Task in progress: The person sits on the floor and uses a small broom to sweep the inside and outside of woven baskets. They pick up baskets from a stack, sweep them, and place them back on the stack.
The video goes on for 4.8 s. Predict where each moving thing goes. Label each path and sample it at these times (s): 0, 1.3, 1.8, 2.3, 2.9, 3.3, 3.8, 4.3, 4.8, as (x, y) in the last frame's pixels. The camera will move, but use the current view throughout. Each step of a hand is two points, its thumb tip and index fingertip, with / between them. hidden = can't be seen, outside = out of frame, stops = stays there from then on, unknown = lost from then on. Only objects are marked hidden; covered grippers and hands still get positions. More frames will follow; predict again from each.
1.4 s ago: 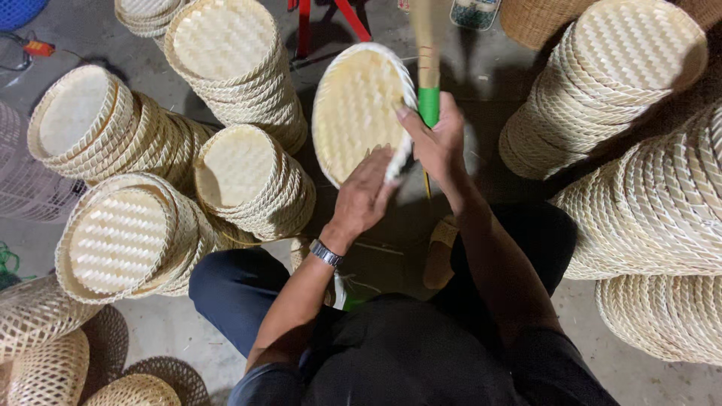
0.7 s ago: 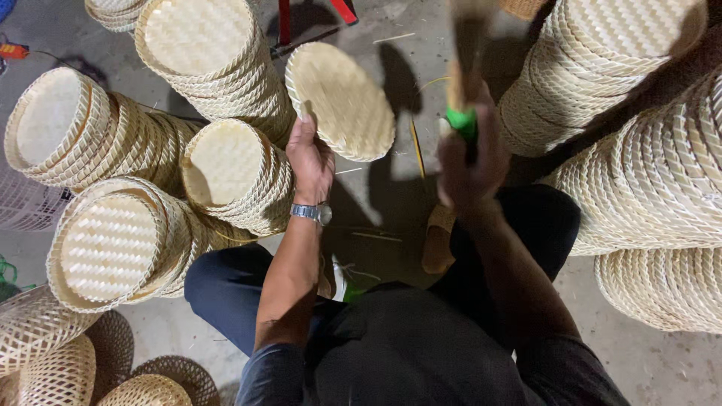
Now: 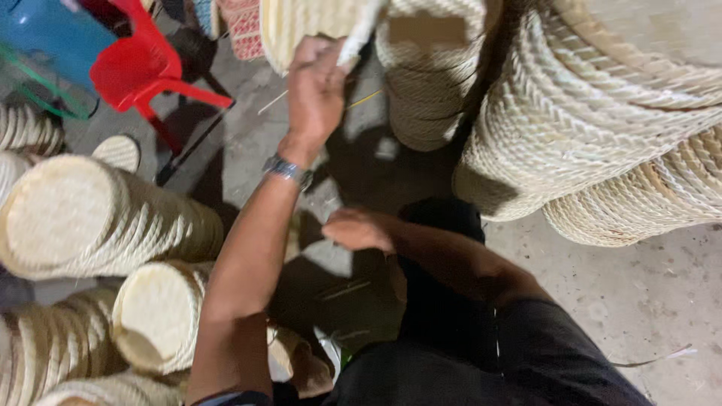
small straw broom with green handle: (307, 229) (310, 249) (325, 242) (279, 180) (186, 163) (285, 128) (225, 216) (246, 193) (280, 137)
round woven bamboo tray: (316, 25) (449, 6) stops
round woven bamboo tray: (59, 214) (59, 214) (59, 214) (10, 178) (165, 196) (212, 207) (204, 219) (186, 224) (203, 221)
left hand: (345, 65)/(349, 44) (351, 105)/(354, 73) (115, 188)/(86, 190) (2, 217)/outside (170, 239)/(165, 225) (255, 269)/(231, 254) (162, 273)/(153, 253) (172, 278)/(149, 263) (159, 302)/(156, 272)
right hand: (343, 243)/(322, 234) (355, 258)/(334, 248) (370, 256)/(352, 245) (334, 218)/(314, 200) (240, 231)/(231, 211) (278, 188)/(290, 183) (279, 247)/(271, 228) (281, 250)/(270, 233) (293, 201)/(305, 201)

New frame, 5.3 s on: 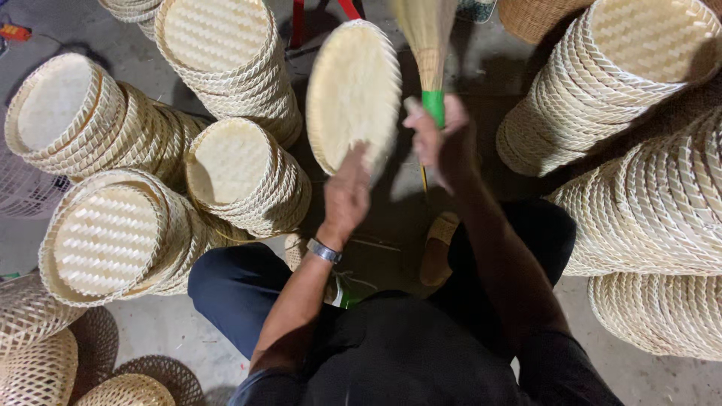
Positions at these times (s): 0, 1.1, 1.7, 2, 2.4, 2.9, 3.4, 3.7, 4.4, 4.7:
small straw broom with green handle: (429, 54) (490, 85) (482, 93) (483, 91) (487, 89) (515, 73) (393, 168) (336, 156) (341, 159) (394, 172)
round woven bamboo tray: (353, 101) (368, 119) (353, 141) (357, 151) (364, 153) (382, 122) (523, 12) (610, 39) (603, 55) (609, 70)
left hand: (360, 166)/(360, 143) (364, 210)/(378, 188) (359, 103)/(360, 70) (353, 109)/(365, 76) (312, 111)/(309, 94) (325, 156)/(322, 143) (487, 6)/(485, 1) (570, 15)/(558, 14) (571, 23)/(562, 32) (496, 31)/(494, 36)
right hand: (419, 108)/(436, 105) (446, 131)/(450, 132) (429, 144)/(435, 145) (430, 144)/(438, 143) (437, 138)/(448, 139) (477, 115)/(489, 112) (418, 196)/(423, 184) (414, 206)/(419, 194) (414, 211)/(418, 199) (420, 213)/(423, 200)

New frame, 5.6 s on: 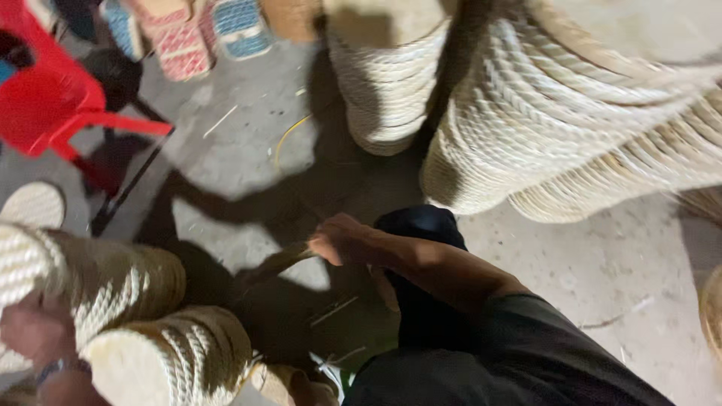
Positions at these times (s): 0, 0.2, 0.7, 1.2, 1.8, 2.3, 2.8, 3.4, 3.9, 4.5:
small straw broom with green handle: (280, 262) (274, 243) (279, 124) (277, 188) (304, 208) (315, 205) (318, 206) (337, 211) (377, 135) (380, 153)
round woven bamboo tray: (25, 276) (70, 265) (199, 233) (242, 292) (254, 291) (263, 290) (268, 288) (266, 269) (291, 300) (298, 316)
left hand: (54, 293)/(45, 300) (70, 268)/(63, 265) (260, 302)/(264, 283) (176, 327)/(146, 320) (196, 307)/(201, 303) (208, 301)/(214, 305) (208, 303)/(217, 306) (225, 299)/(216, 285) (265, 301)/(248, 296) (376, 154)/(347, 110)
right hand: (329, 256)/(326, 242) (315, 243)/(314, 228) (286, 207)/(300, 196) (302, 254)/(308, 240) (326, 272)/(335, 260) (335, 277)/(346, 260) (337, 274)/(346, 263) (386, 227)/(379, 201) (413, 159)/(411, 136) (406, 173)/(400, 151)

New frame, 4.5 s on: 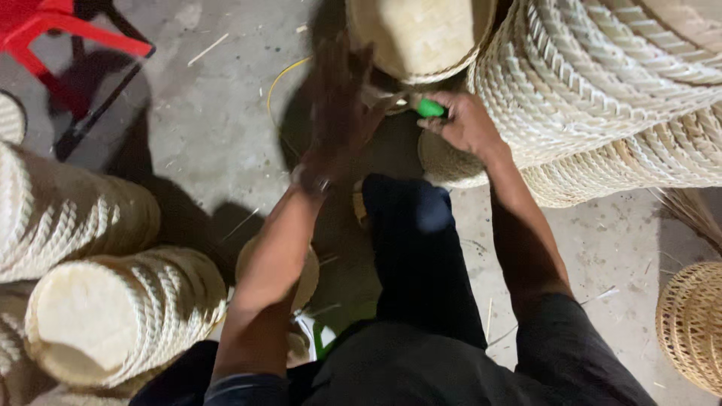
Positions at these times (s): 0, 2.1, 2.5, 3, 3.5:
small straw broom with green handle: (397, 101) (393, 158) stops
tall stack of woven bamboo trays: (412, 73) (415, 29) (417, 27) (419, 7) (412, 0)
left hand: (393, 101)/(366, 42) (405, 12)/outside (412, 7)/outside outside outside
right hand: (422, 127)/(418, 101) (457, 57)/(433, 55) (455, 49)/(439, 38) (457, 43)/(444, 26) (446, 36)/(432, 26)

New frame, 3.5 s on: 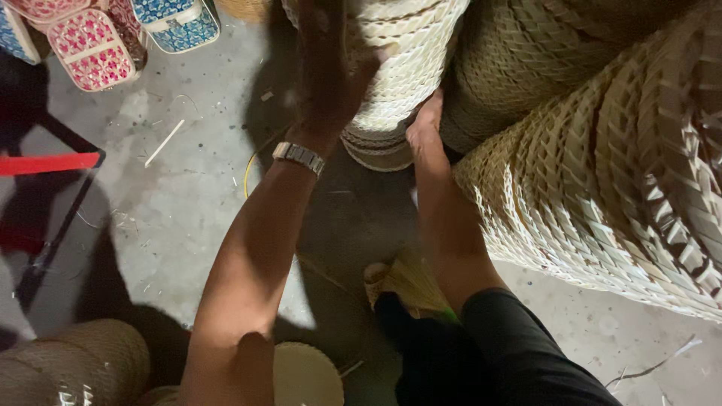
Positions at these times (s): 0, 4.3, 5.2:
tall stack of woven bamboo trays: (395, 77) (411, 97) (411, 81)
left hand: (394, 57)/(365, 31) (383, 71)/(357, 37) (382, 56)/(364, 4)
right hand: (439, 84)/(419, 72) (425, 141)/(435, 136) (414, 128)/(403, 118)

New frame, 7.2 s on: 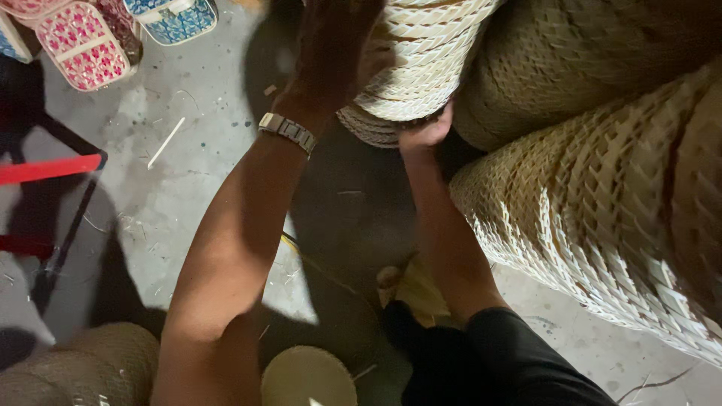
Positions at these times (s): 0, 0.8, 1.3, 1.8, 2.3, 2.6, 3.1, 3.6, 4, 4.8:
small straw broom with green handle: (422, 293) (446, 316) (460, 329) hidden hidden hidden outside outside outside outside
round woven bamboo tray: (308, 381) (308, 381) (313, 382) (309, 373) (305, 365) (299, 361) (216, 372) outside outside outside
tall stack of woven bamboo trays: (415, 65) (391, 98) stops
left hand: (390, 58)/outside (336, 331)/(301, 313) outside outside outside outside outside outside outside outside
right hand: (452, 111)/(441, 76) (388, 267)/(386, 261) (450, 300)/(453, 287) (452, 358)/(453, 338) (506, 364)/(506, 338) (502, 330)/(501, 301) outside outside (298, 394)/(315, 337) outside

